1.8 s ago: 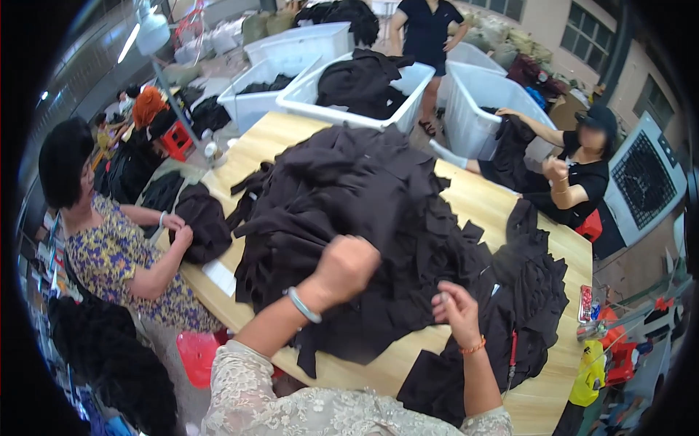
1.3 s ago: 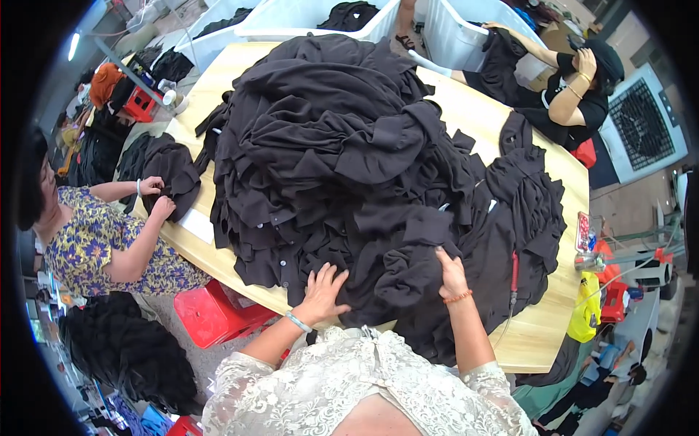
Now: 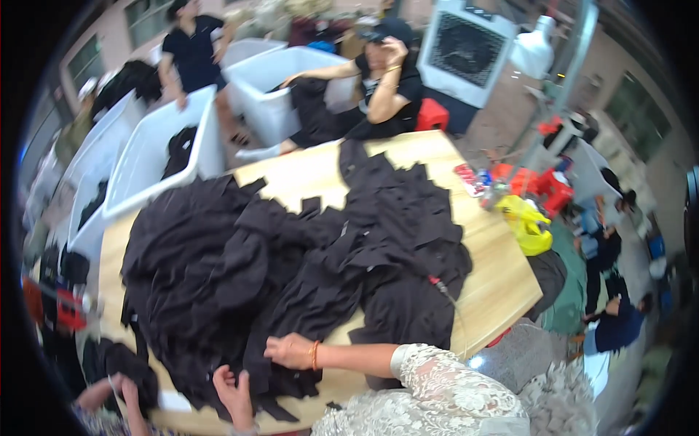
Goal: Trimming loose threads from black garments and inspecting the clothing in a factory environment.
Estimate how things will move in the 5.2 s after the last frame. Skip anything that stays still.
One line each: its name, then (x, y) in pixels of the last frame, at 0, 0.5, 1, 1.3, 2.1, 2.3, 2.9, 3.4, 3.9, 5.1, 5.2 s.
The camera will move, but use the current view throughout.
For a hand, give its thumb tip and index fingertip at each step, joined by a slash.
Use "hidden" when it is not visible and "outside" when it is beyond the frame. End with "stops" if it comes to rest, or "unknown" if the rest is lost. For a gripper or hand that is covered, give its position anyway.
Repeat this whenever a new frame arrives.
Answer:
black garment: (306, 305) (319, 298) (320, 290) (337, 283) (330, 282) (330, 281) (329, 281) (332, 280) (332, 285) (327, 298) (331, 297)
left hand: (243, 375)/(226, 368) (277, 366)/(275, 363) (276, 362)/(275, 360) (278, 361)/(268, 349) (287, 361)/(285, 356) (297, 361)/(295, 352) (290, 349)/(283, 341) (286, 358)/(284, 351) (284, 359)/(281, 353) (285, 370)/(285, 366) (287, 371)/(286, 366)
right hand: (275, 358)/(270, 355) (281, 367)/(282, 363) (280, 367)/(283, 362) (276, 340)/(282, 342) (267, 327)/(271, 329) (267, 326)/(271, 328) (268, 334)/(273, 335) (282, 341)/(288, 337) (286, 353)/(290, 350) (294, 372)/(294, 364) (295, 373)/(295, 365)

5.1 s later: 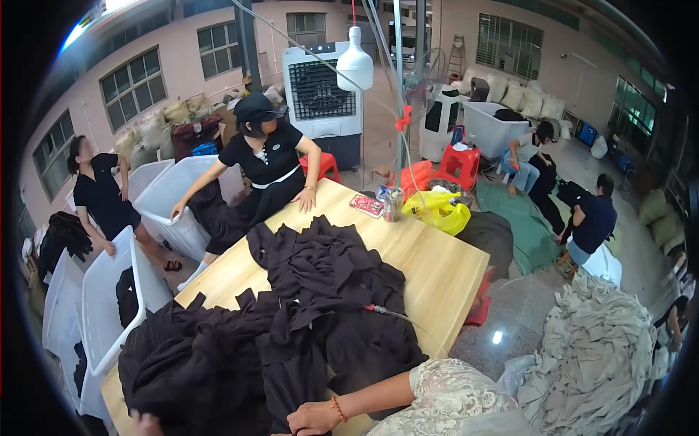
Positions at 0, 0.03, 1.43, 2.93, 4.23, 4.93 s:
black garment: (295, 365) (298, 363) (290, 379) (300, 359) (284, 363) (296, 360)
left hand: outside/(290, 433) outside/(292, 433) (313, 424)/(310, 421) (303, 433)/(300, 430) (315, 413)/(312, 417) (300, 430)/(299, 426)
right hand: outside/(299, 430) outside/(301, 430) (316, 424)/(314, 421) (308, 433)/(307, 429) (288, 404)/(291, 405) (301, 423)/(302, 419)

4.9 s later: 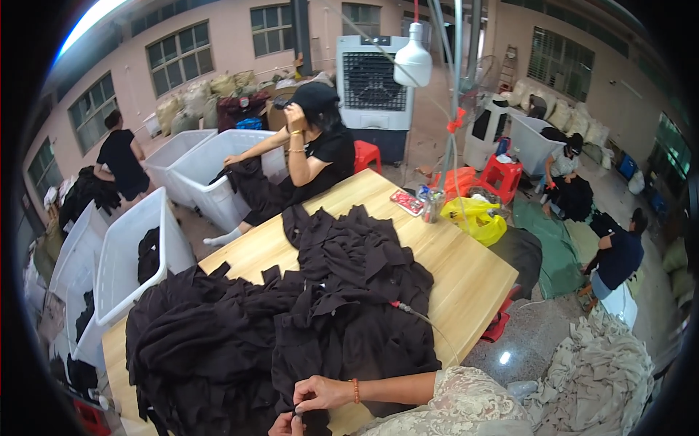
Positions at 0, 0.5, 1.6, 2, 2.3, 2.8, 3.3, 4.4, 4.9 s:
black garment: (306, 347) (307, 358) (300, 375) (291, 372) (288, 377) (304, 420) (148, 328) hidden hidden
black garment: hidden hidden hidden hidden hidden hidden hidden (271, 406) (291, 389)
left hand: (297, 416)/(297, 412) (301, 419)/(302, 423) (320, 426)/(318, 424) (316, 426)/(305, 419) (304, 428)/(296, 424) (326, 435)/(297, 413) (81, 316)/(82, 307) outside (195, 403)/(180, 400)
right hand: (300, 410)/(302, 406) (310, 422)/(306, 415) (329, 422)/(330, 417) (318, 413)/(311, 411) (318, 421)/(295, 416) outside/(310, 431) (315, 354)/(309, 353) (288, 364)/(273, 359) (305, 345)/(298, 331)

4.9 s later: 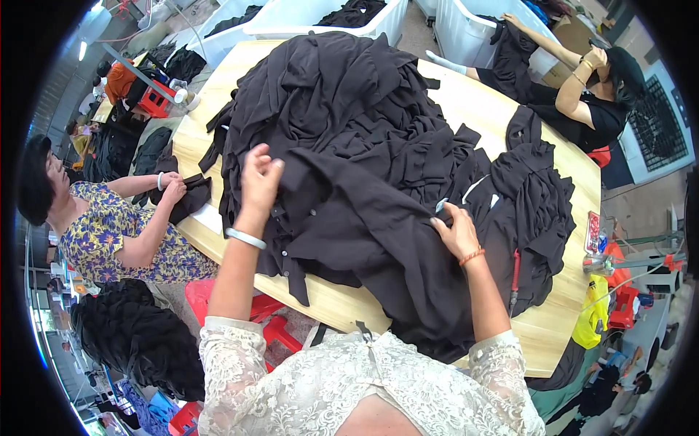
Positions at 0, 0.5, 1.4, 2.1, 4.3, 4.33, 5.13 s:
black garment: (377, 234) (389, 224) (400, 225) (395, 252) (393, 239) stops
left hand: (280, 163)/(268, 146) (322, 215)/(320, 190) (309, 204)/(307, 171) (342, 243)/(341, 237) (369, 243)/(372, 226) (372, 243)/(374, 227) (371, 245)/(371, 242)
right hand: (434, 222)/(443, 205) (444, 259)/(431, 242) (360, 206)/(360, 200) (355, 230)/(355, 232) (387, 210)/(382, 213) (387, 211)/(382, 214) (380, 238)/(386, 234)

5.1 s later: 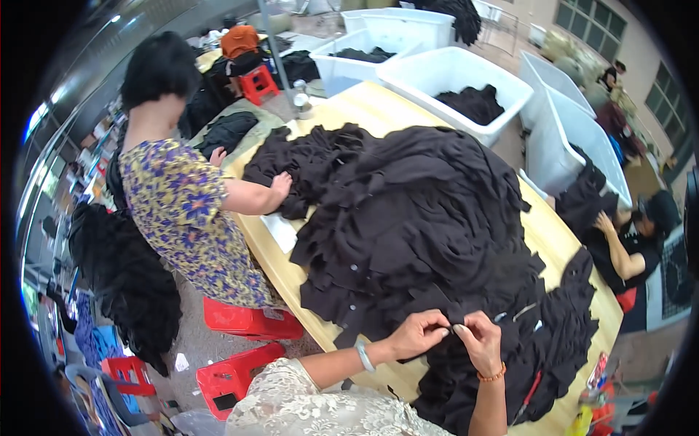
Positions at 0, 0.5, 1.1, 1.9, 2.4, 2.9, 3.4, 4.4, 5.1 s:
black garment: (464, 338) (458, 330) (488, 347) (481, 356) (478, 350) (482, 355) (483, 351) (483, 353) (491, 350)
left hand: (444, 332)/(445, 330) (429, 318)/(429, 316) (415, 314)/(426, 310) (402, 328)/(405, 322) (398, 331)/(400, 326) (399, 333)/(400, 327) (403, 341)/(407, 333) (410, 349)/(414, 334) (413, 354)/(415, 347)
right hand: (456, 329)/(461, 327) (437, 323)/(443, 317) (425, 324)/(430, 319) (403, 334)/(411, 334) (411, 333)/(418, 336) (420, 341)/(427, 339) (411, 339)/(415, 334) (430, 329)/(428, 333) (439, 337)/(445, 337)

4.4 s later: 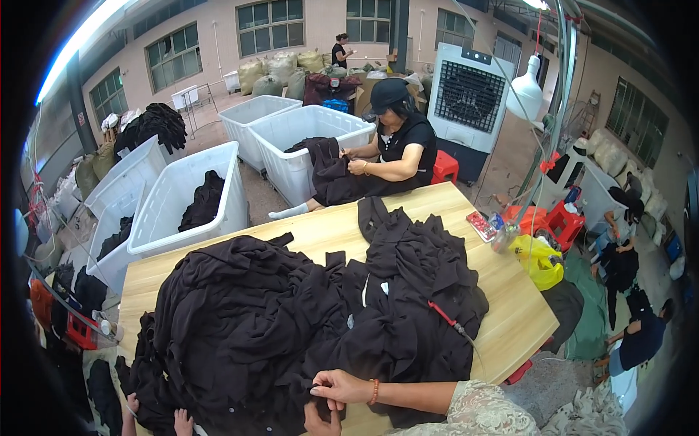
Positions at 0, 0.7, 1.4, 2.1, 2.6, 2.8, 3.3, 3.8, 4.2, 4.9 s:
black garment: (371, 354) (366, 351) (348, 357) (343, 356) (348, 353) (348, 352) (354, 354) (373, 356) stops
left hand: (331, 408)/(319, 399) (328, 412)/(324, 407) (318, 392)/(317, 389) (320, 386)/(322, 385) (320, 389)/(311, 376) (324, 394)/(323, 388) (333, 399)/(333, 393) (329, 410)/(328, 405) (324, 403)/(320, 400) (323, 404)/(318, 398)
right hand: (311, 391)/(316, 393) (319, 390)/(323, 386) (322, 382)/(324, 382) (327, 382)/(323, 378) (332, 390)/(328, 385) (333, 394)/(329, 388) (340, 395)/(336, 393) (338, 410)/(338, 404) (330, 402)/(333, 400) (327, 403)/(331, 400)

